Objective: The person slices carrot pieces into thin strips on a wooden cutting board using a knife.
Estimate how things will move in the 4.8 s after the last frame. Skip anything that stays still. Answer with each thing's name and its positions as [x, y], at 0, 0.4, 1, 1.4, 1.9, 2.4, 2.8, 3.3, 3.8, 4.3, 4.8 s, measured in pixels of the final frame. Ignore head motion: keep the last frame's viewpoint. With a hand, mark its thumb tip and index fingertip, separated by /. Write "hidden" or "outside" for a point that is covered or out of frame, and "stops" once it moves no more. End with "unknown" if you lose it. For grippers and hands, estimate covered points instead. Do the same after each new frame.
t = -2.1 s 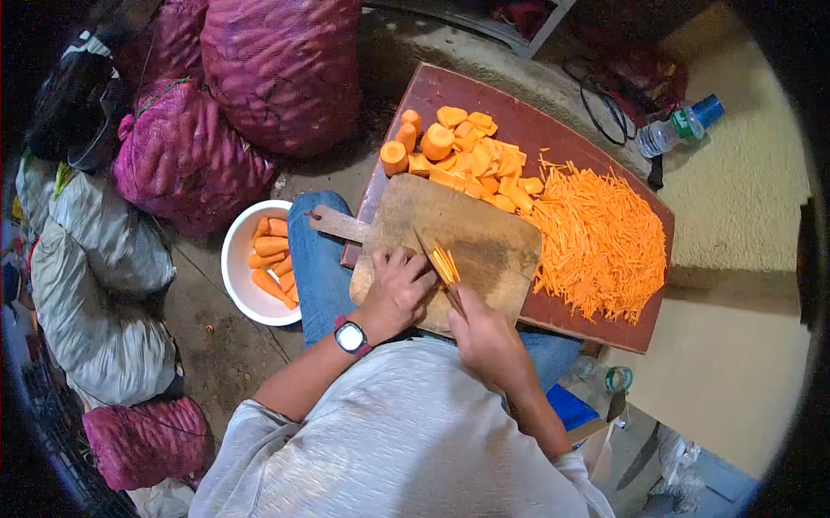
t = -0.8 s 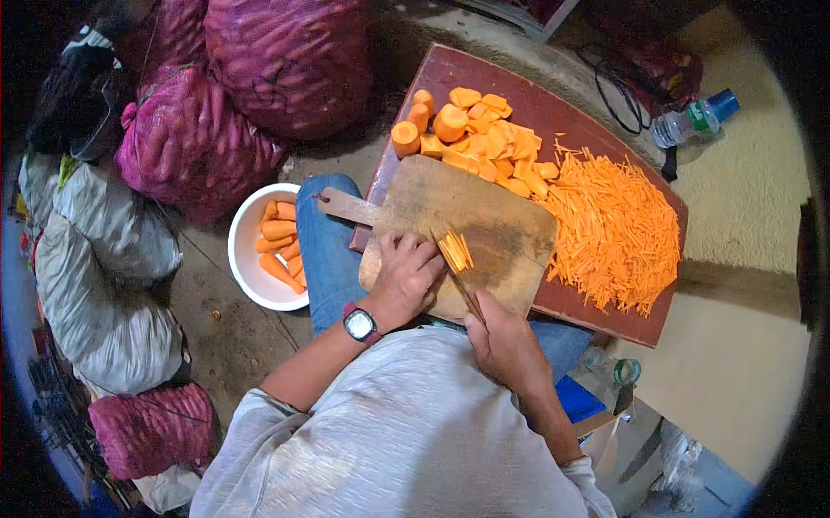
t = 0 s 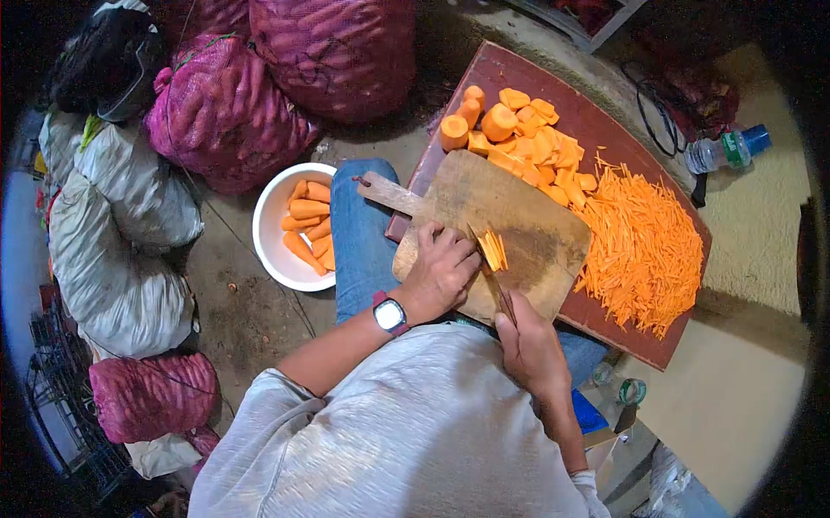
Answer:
cleaver with wooden handle: [492, 273] [491, 272] [482, 262] [486, 266] [504, 276] [587, 266] [591, 263] [567, 262] stops
left hand: [467, 277]/[474, 262] [469, 275]/[479, 257] [463, 276]/[474, 259] [466, 276]/[472, 261] [468, 259]/[470, 249] [471, 255]/[470, 251] [472, 256]/[474, 251] [513, 218]/[518, 206] [540, 163]/[551, 140] [533, 162]/[548, 145] [531, 164]/[557, 135]
right hand: [495, 312]/[501, 285] [499, 312]/[503, 290] [492, 306]/[496, 283] [492, 301]/[496, 276] [514, 317]/[517, 294] [590, 294]/[586, 291] [601, 294]/[599, 281] [564, 297]/[573, 282] [554, 299]/[567, 288] stops

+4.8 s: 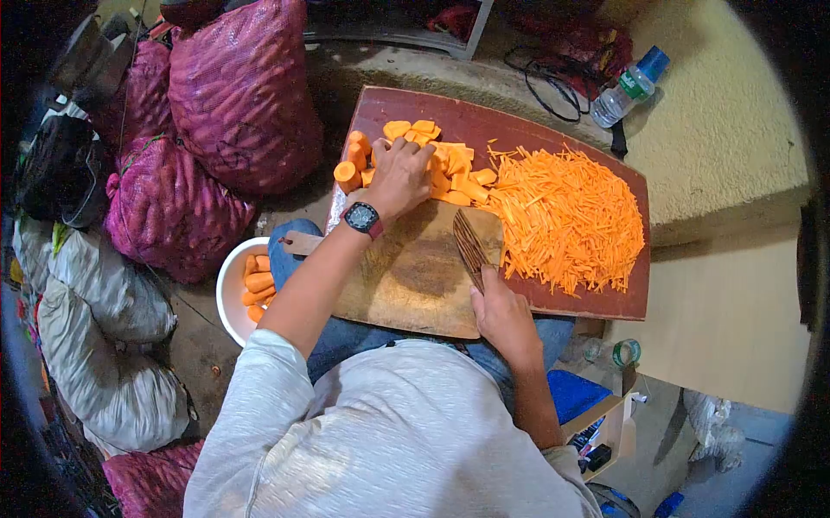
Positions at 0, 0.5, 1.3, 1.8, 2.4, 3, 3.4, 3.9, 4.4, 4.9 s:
cleaver with wooden handle: [472, 253] [471, 253] [472, 253] [460, 285] [430, 282] [433, 284] [423, 277] [414, 270] [417, 276] [410, 270]
flat carrot slice: hidden [424, 173] [428, 206] [415, 259] [418, 264] [419, 264] [415, 262] stops
left hand: [422, 180]/[434, 146] [415, 183]/[428, 160] [426, 189]/[429, 172] [405, 273]/[409, 249] [415, 291]/[416, 272] [410, 300]/[419, 274] [409, 299]/[418, 278] [408, 294]/[417, 278] stops
right hand: [472, 290]/[485, 278] [471, 291]/[482, 278] [472, 294]/[483, 283] [461, 306]/[462, 294] [456, 324]/[456, 310] [445, 323]/[451, 308] [436, 316]/[441, 298] [431, 312]/[439, 298] stops

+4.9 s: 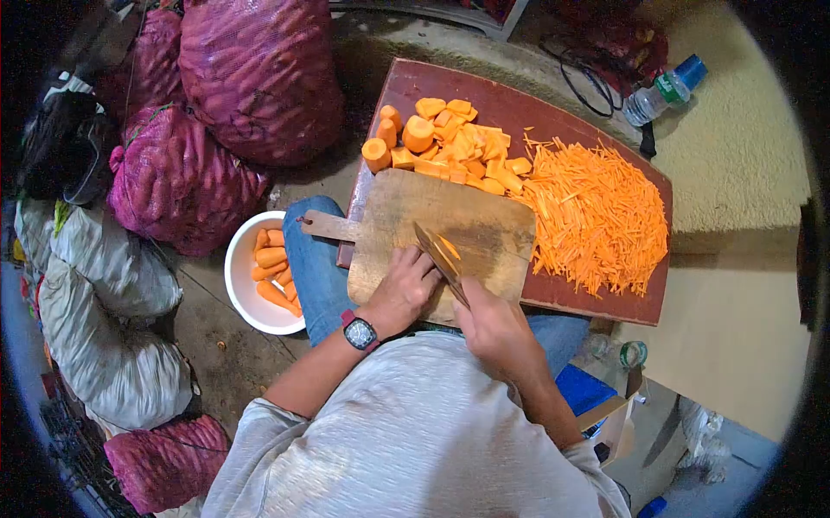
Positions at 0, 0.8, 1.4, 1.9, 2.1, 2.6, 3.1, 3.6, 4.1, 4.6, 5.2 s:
cleaver with wooden handle: [442, 262] [445, 271] [440, 275] [436, 273] [434, 271] [428, 265] [467, 266] [481, 256] [487, 264] stops
flat carrot slice: [447, 250] [448, 258] [444, 268] [445, 270] [444, 271] [438, 265] [447, 261] stops
left hand: [433, 287]/[441, 269] [428, 287]/[436, 267] [424, 290]/[430, 268] [424, 290]/[430, 269] [424, 289]/[429, 270] [422, 288]/[428, 269] [420, 282]/[425, 268] [383, 266]/[380, 259] [333, 250]/[329, 247] [528, 108]/[517, 96] [529, 101]/[497, 94]
right hand: [460, 310]/[465, 294] [459, 315]/[464, 295] [455, 315]/[459, 300] [455, 315]/[458, 297] [453, 316]/[457, 296] [447, 309]/[451, 290] [480, 320]/[488, 289] [503, 309]/[507, 287] [591, 318]/[579, 310] [586, 308]/[566, 283] [565, 289]/[566, 276]

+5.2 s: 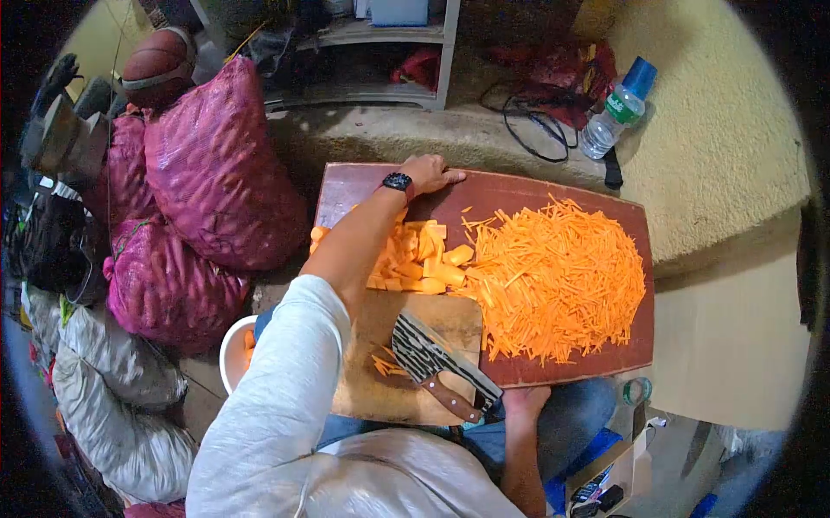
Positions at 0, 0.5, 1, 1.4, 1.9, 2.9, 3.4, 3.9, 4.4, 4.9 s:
cleaver with wooden handle: [428, 363] [428, 363] [428, 363] [428, 363] [428, 363] [428, 363] [428, 363] [439, 365] [407, 400] [508, 333]
flat carrot slice: [388, 364] [388, 364] [388, 364] [388, 364] [388, 364] [388, 364] [388, 364] [388, 364] [408, 372] hidden
left hand: [465, 177]/[436, 175] [461, 176]/[437, 173] [423, 183]/[411, 175] [262, 337]/[252, 316] [260, 396]/[258, 396] [300, 434]/[303, 431] [314, 383]/[297, 361] [366, 377]/[343, 340] stops
right hand: [533, 363]/[536, 346] [552, 360]/[537, 340] [550, 359]/[536, 341] [478, 367]/[469, 358] unknown

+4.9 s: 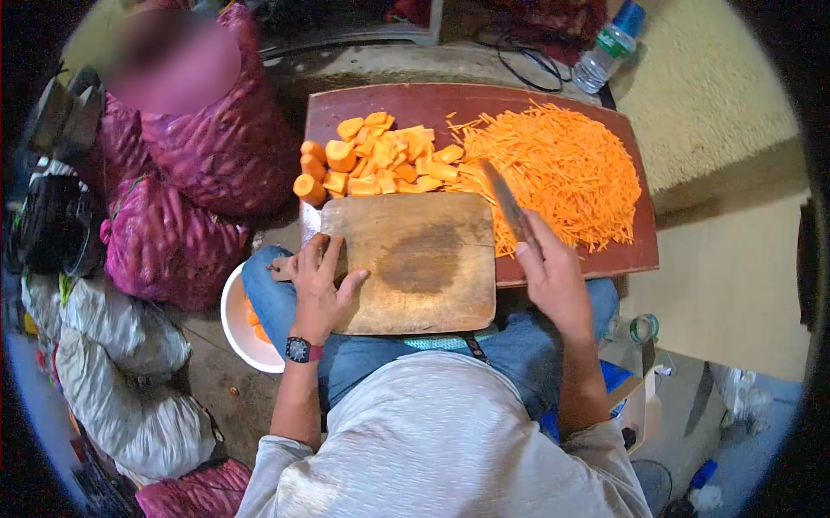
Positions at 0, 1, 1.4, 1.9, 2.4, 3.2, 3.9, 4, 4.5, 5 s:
cleaver with wooden handle: [507, 207] [440, 263] [445, 265] [438, 260] [443, 258] [450, 257] [512, 210] [509, 225] [503, 267] [445, 276]
flat carrot slice: hidden hidden hidden [441, 163] [395, 222] [415, 247] [478, 207] [477, 210] [431, 249] [421, 263]
left hand: [363, 276]/[338, 239] [436, 241]/[428, 207] [454, 200]/[453, 176] [440, 172]/[445, 165] [381, 235]/[392, 216] [397, 269]/[413, 242] [467, 216]/[477, 198] [468, 218]/[476, 204] [415, 267]/[438, 244] [410, 284]/[423, 260]
right hand: [519, 244]/[522, 214] [457, 303]/[452, 267] [462, 304]/[457, 265] [453, 309]/[453, 270] [470, 305]/[466, 268] [470, 296]/[472, 264] [513, 250]/[519, 226] [511, 266]/[517, 241] [506, 303]/[513, 273] [468, 318]/[469, 286]

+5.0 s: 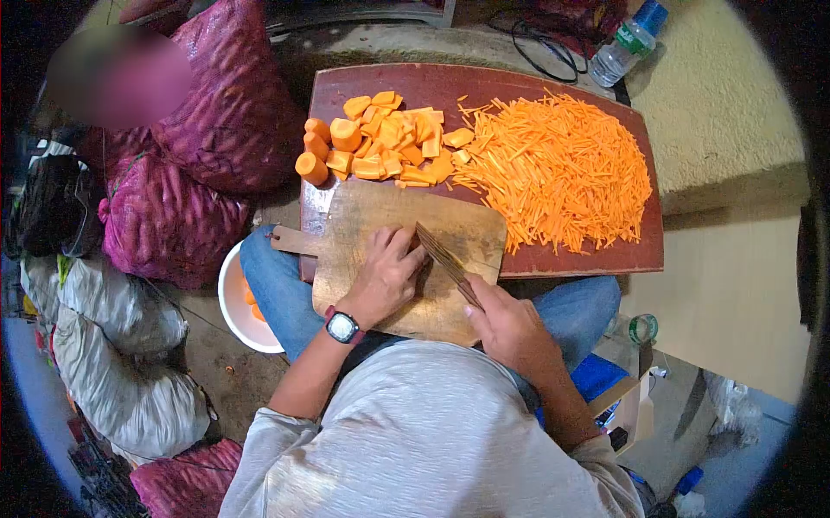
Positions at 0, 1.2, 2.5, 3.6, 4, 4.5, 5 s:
cleaver with wooden handle: [449, 265] [433, 255] [422, 252] [435, 261] [424, 257] stops
right hand: [470, 311]/[472, 277] [448, 296]/[454, 265] [442, 293]/[443, 265] [450, 295]/[452, 270] [443, 290]/[443, 264] stops

